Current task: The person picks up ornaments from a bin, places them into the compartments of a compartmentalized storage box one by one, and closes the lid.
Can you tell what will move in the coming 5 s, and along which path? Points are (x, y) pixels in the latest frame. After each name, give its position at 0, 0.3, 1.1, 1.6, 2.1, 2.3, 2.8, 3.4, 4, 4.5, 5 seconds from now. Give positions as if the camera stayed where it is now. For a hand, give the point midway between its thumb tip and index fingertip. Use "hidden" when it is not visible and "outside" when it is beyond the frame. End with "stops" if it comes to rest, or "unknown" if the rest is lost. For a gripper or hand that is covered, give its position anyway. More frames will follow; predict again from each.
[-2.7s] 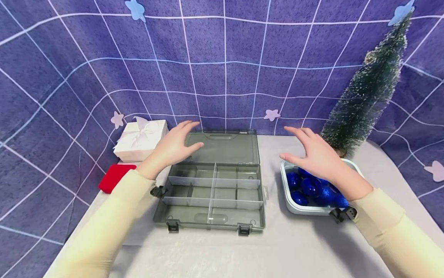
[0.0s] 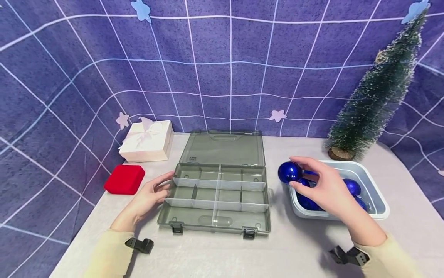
shiny blue ball ornament: (290, 173) (265, 166) (209, 164) (202, 170) (201, 172) (199, 173) (194, 174) stops
right hand: (285, 172) (261, 166) (203, 162) (196, 168) (195, 170) (195, 170) (208, 161) (257, 162) (316, 160) (312, 171) (312, 170)

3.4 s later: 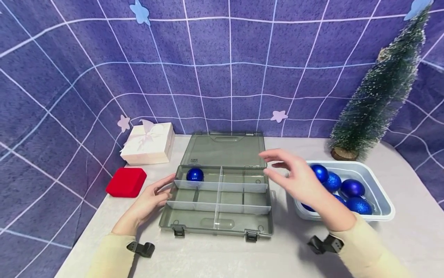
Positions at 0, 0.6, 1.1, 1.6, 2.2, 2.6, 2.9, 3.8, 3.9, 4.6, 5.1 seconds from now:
satin blue ball ornament: (318, 174) (318, 174) (317, 173) (318, 172) (299, 161) (268, 159) (251, 163) (237, 176) stops
right hand: (258, 164) (319, 161) (315, 172) (314, 170) (295, 162) (265, 158) (248, 163) (231, 175) (231, 175) (243, 165) (297, 167)

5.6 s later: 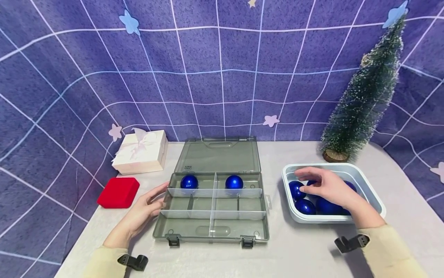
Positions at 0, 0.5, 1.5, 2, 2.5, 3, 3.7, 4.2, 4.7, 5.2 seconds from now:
shiny blue ball ornament: (297, 190) (297, 190) (301, 181) (295, 171) (249, 175) (198, 181) (179, 192) (178, 198) (179, 203) (179, 203)
right hand: (292, 181) (291, 188) (298, 180) (292, 170) (246, 174) (194, 180) (174, 190) (172, 198) (173, 188) (198, 164)

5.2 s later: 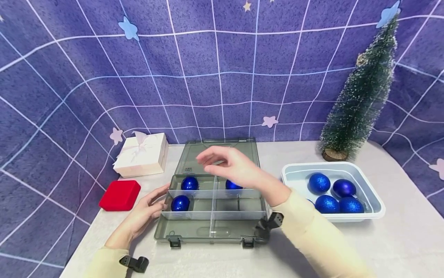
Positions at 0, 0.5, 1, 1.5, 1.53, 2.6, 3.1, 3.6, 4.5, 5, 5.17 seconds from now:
shiny blue ball ornament: (304, 206) (304, 206) (304, 206) (304, 206) (304, 206) (298, 181) (262, 178) (221, 185) (202, 197) (203, 204) (203, 204)
right hand: (197, 164) (261, 162) (294, 190) (297, 204) (297, 205) (297, 176) (261, 174) (217, 182) (195, 196) (195, 198) (198, 194)

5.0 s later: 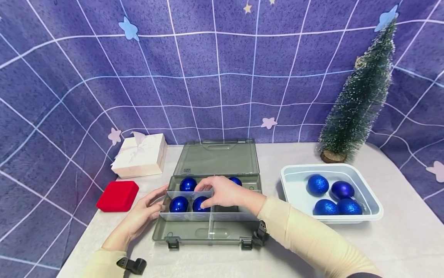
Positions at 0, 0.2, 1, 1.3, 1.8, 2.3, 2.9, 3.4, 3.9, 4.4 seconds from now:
glittery blue ball ornament: (318, 185) (318, 185) (318, 185) (318, 185) (318, 185) (318, 185) (312, 189) (303, 179) (278, 177) (242, 190)
right hand: (194, 199) (196, 195) (276, 175) (302, 168) (318, 171) (314, 179) (307, 185) (299, 177) (274, 175) (237, 188)

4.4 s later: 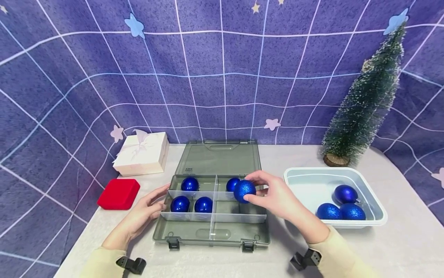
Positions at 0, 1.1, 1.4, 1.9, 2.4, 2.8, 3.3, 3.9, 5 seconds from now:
glittery blue ball ornament: (245, 192) (225, 205) stops
satin dark blue ball ornament: (345, 195) (345, 195) (345, 195) (345, 195) (345, 195) (345, 195) (345, 195) (344, 195) (338, 184)
right hand: (240, 189) (223, 202) (227, 200) (252, 183) (308, 165) (338, 168) (349, 181) (337, 187) (331, 179)

